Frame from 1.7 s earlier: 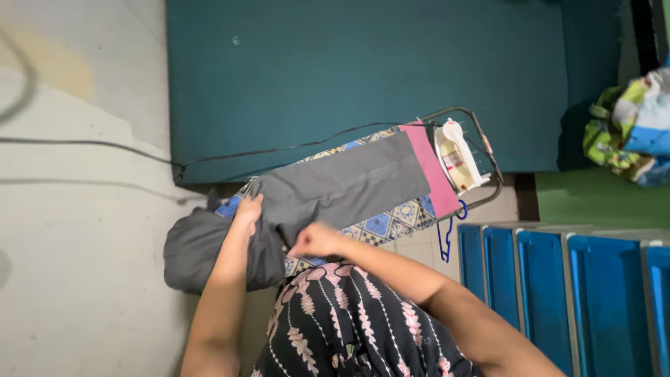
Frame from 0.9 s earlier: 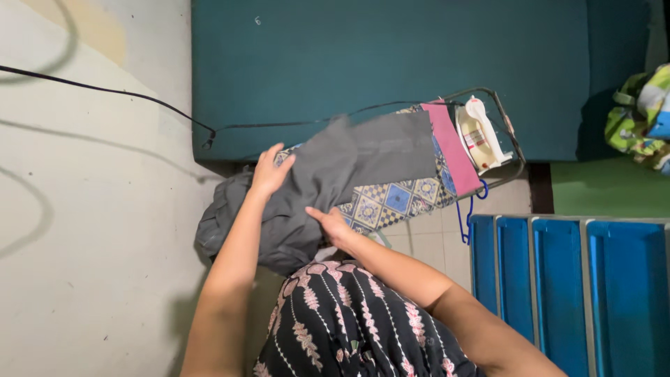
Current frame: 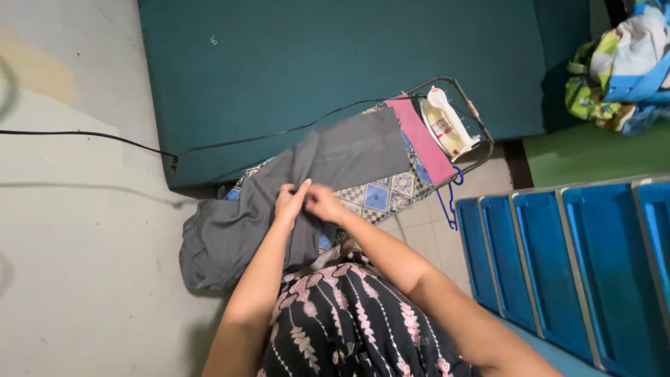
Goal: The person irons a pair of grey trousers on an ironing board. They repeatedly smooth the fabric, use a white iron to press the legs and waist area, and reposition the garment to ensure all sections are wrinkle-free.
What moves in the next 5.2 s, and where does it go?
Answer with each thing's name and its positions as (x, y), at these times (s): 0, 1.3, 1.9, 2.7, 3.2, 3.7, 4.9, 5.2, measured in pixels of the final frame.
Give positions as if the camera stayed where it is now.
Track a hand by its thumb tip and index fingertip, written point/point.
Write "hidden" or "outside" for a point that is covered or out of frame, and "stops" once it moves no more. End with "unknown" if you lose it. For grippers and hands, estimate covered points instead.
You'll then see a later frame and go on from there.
grey trousers: (288, 191) (264, 212) (261, 214) (261, 214) (261, 214) (261, 214) (261, 214) (256, 211)
white clothes iron: (445, 125) (445, 125) (436, 133) (317, 194) (277, 172) (282, 214) (271, 212) (255, 180)
left hand: (308, 184)/(294, 188) (301, 206)/(299, 189) (318, 209)/(314, 182) (273, 223)/(265, 197) (267, 225)/(258, 196) (268, 225)/(257, 194) (266, 219)/(256, 192) (238, 206)/(216, 204)
right hand: (308, 204)/(304, 195) (359, 174)/(357, 151) (428, 134)/(434, 130) (335, 189)/(338, 184) (305, 166)/(313, 162) (312, 221)/(318, 219) (298, 209)/(305, 205) (279, 178)/(292, 175)

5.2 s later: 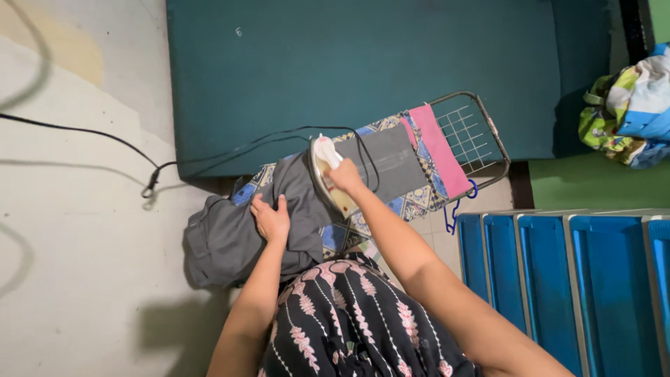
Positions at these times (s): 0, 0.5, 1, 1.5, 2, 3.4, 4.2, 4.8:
white clothes iron: (333, 173) (344, 198) (335, 202) (334, 179) (384, 211) (348, 195) (370, 185) (386, 192)
left hand: (284, 197)/(262, 193) (283, 192)/(275, 192) (279, 210)/(264, 196) (302, 213)/(302, 185) (325, 216)/(317, 182) (303, 221)/(299, 196) (327, 223)/(328, 195) (329, 227)/(331, 192)
right hand: (325, 173)/(335, 171) (340, 200)/(346, 196) (328, 200)/(333, 197) (330, 178)/(338, 175) (382, 211)/(388, 210) (344, 194)/(350, 192) (371, 182)/(378, 181) (387, 191)/(391, 191)

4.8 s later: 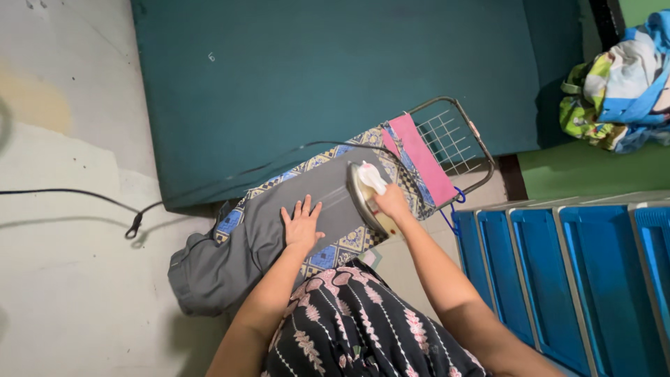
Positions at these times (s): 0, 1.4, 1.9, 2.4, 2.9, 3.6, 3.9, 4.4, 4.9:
white clothes iron: (374, 197) (386, 188) (360, 149) (374, 211) (324, 186) (339, 225) (324, 210) (319, 206) (308, 224)
left hand: (321, 238)/(319, 203) (318, 237)/(317, 202) (318, 235)/(315, 201) (298, 218)/(288, 194) (263, 235)/(240, 229) (262, 238)/(254, 232) (223, 242)/(213, 243) (193, 246)/(186, 246) (185, 248)/(173, 242)
right hand: (375, 196)/(379, 195) (387, 184)/(393, 184) (361, 144)/(367, 144) (373, 211)/(376, 209) (316, 184)/(326, 178) (337, 229)/(340, 222) (318, 211)/(325, 207) (313, 206)/(316, 203) (294, 223)/(304, 231)

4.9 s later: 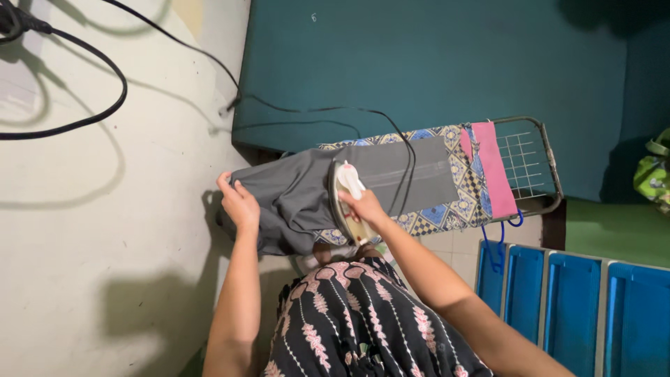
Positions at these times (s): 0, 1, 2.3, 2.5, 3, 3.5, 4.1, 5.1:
white clothes iron: (353, 201) (348, 220) (360, 202) (348, 183) (363, 205) (343, 180) (390, 182) (366, 216)
left hand: (237, 182)/(228, 173) (290, 200)/(281, 180) (313, 211)/(309, 185) (314, 210)/(307, 180) (315, 213)/(306, 179) (315, 210)/(303, 178) (314, 211)/(304, 180) (303, 180)/(291, 165)
right hand: (340, 195)/(346, 206) (337, 219)/(341, 213) (354, 199)/(359, 205) (343, 181)/(346, 187) (357, 205)/(360, 209) (337, 177)/(341, 181) (385, 179)/(389, 185) (362, 218)/(363, 211)

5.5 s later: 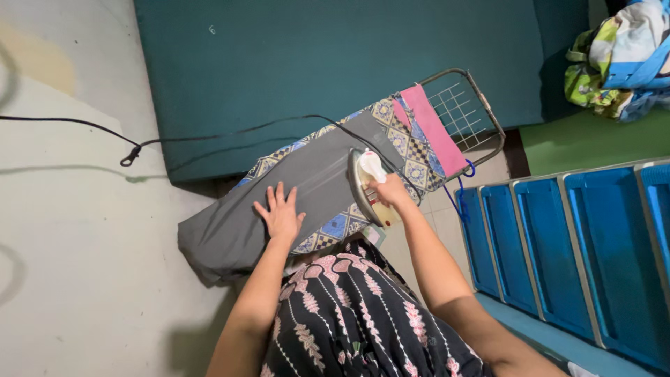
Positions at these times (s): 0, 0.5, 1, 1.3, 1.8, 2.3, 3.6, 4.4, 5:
grey trousers: (285, 199) (285, 199) (285, 199) (285, 199) (285, 199) (285, 199) (252, 211) (222, 228) (195, 267)
white clothes iron: (374, 186) (405, 179) (339, 164) (370, 163) (443, 127) (448, 119) (441, 135) stops
left hand: (303, 216)/(294, 187) (326, 213)/(320, 186) (307, 210)/(305, 183) (319, 196)/(326, 178) (354, 174)/(357, 165) (357, 181)/(359, 164) (234, 194)/(231, 188) (204, 201)/(201, 200) (190, 247)/(179, 245)
right hand: (369, 184)/(374, 191) (398, 180)/(406, 182) (339, 161)/(350, 161) (366, 160)/(375, 161) (425, 127)/(432, 127) (435, 116)/(452, 101) (360, 123)/(367, 109) (294, 161)/(297, 151) (247, 186)/(249, 185)

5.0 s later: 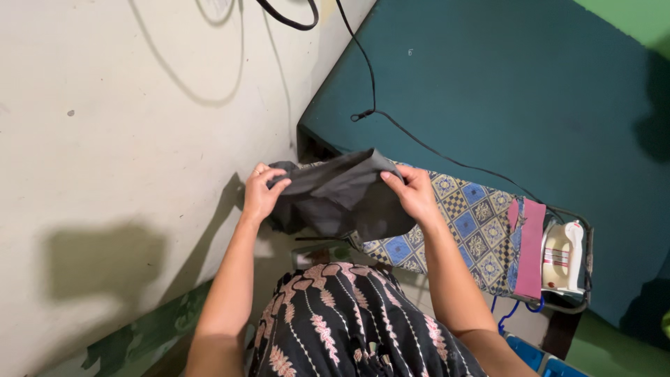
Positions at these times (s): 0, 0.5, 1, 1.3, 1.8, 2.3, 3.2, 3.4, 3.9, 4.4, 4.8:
grey trousers: (335, 197) (370, 203) (375, 210) (379, 205) (369, 220) (374, 220) (337, 219) (337, 219) (332, 216) stops
white clothes iron: (563, 258) (563, 258) (563, 258) (563, 258) (563, 258) (563, 258) (563, 258) (563, 258) (563, 258) (560, 263) (608, 264)
left hand: (288, 182)/(283, 174) (311, 183)/(309, 174) (328, 230)/(317, 219) (314, 210)/(309, 212) (329, 169)/(324, 164) (399, 179)/(401, 167) (329, 174)/(333, 163) (363, 198)/(373, 189) (393, 238)/(405, 219) (457, 249)/(470, 238) (436, 234)/(445, 225)
right hand: (383, 176)/(382, 177) (452, 162)/(446, 164) (454, 154)/(447, 155) (460, 156)/(455, 159) (518, 220)/(513, 213) (512, 251)/(514, 259) (462, 241)/(479, 237) (455, 258)/(471, 258) (487, 266)/(503, 265) (495, 260)/(505, 260) (507, 261)/(511, 261)

